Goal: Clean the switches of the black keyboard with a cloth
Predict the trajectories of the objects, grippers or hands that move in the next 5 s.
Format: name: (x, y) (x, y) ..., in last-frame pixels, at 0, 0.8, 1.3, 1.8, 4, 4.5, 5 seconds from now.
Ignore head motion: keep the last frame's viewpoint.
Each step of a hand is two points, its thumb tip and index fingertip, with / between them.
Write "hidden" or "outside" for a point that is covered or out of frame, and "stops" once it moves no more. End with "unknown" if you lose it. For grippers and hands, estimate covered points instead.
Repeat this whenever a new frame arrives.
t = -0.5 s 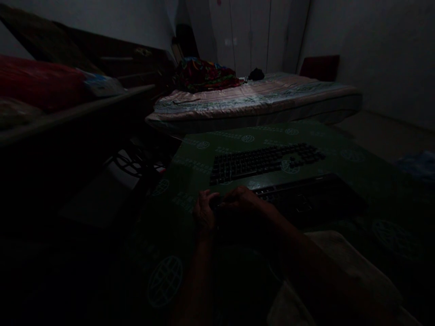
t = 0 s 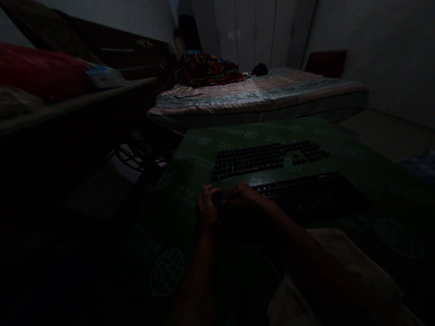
right hand: (221, 205)/(225, 207) (218, 206)/(222, 208) (217, 209)/(215, 209) (216, 209)/(216, 208) (218, 211)/(217, 213) (223, 206)/(225, 210) (222, 211)/(224, 215)

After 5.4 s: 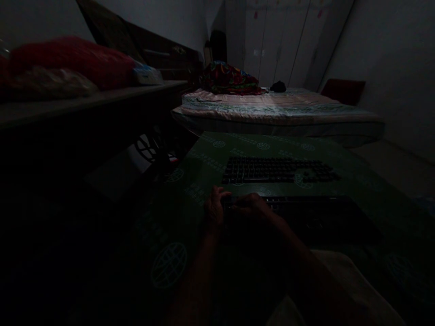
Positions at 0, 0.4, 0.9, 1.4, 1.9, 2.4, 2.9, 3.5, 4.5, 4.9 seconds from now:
left hand: (212, 187)/(228, 192) (213, 187)/(229, 193) (214, 187)/(228, 192) (214, 187)/(229, 193) (215, 186)/(228, 192) (216, 187)/(227, 191) (216, 186)/(228, 192) (224, 189)/(228, 192) (227, 194)/(227, 189) (227, 196)/(226, 189)
right hand: (234, 209)/(235, 214) (231, 214)/(233, 219) (234, 210)/(236, 215) (232, 210)/(233, 215) (232, 207)/(234, 212) (230, 204)/(229, 206) (233, 205)/(235, 211) (236, 203)/(238, 209) (237, 204)/(241, 210) (238, 206)/(241, 211)

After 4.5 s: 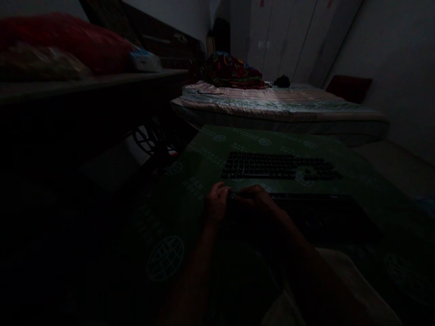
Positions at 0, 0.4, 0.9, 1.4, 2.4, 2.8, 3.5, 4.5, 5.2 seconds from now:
small thin cleaning tool: (237, 196) (238, 195) (239, 194) (243, 198) (243, 198) (243, 199) (246, 198) (250, 197) (243, 199)
left hand: (226, 189)/(226, 184) (226, 191)/(225, 184) (227, 190)/(226, 184) (227, 191)/(226, 184) (228, 191)/(226, 184) (228, 191)/(226, 184) (228, 191)/(227, 184) (231, 194)/(227, 182) (233, 198)/(230, 184)
right hand: (236, 199)/(240, 206) (237, 201)/(240, 207) (240, 197)/(244, 204) (242, 200)/(243, 206) (243, 201)/(245, 207) (240, 202)/(240, 207) (242, 203)/(242, 207) (250, 199)/(249, 203) (243, 202)/(242, 207)

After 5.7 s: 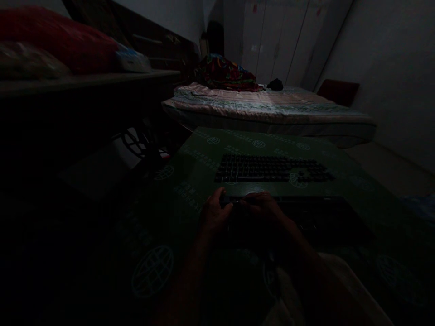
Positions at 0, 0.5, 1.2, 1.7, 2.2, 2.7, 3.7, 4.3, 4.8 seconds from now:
small thin cleaning tool: (243, 201) (244, 202) (242, 203) (244, 201) (242, 202) (245, 201) (254, 198) stops
right hand: (241, 204)/(240, 207) (242, 205)/(241, 209) (239, 206)/(238, 211) (243, 204)/(242, 209) (241, 205)/(240, 209) (244, 207)/(242, 211) (251, 200)/(250, 205) (248, 202)/(249, 207) (249, 204)/(249, 208)

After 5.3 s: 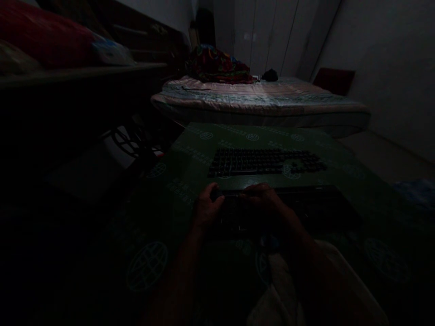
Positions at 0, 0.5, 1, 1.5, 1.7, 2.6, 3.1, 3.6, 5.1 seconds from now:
right hand: (241, 197)/(241, 201) (242, 197)/(242, 203) (242, 199)/(242, 203) (242, 201)/(242, 205) (244, 199)/(244, 203) (247, 198)/(249, 203) stops

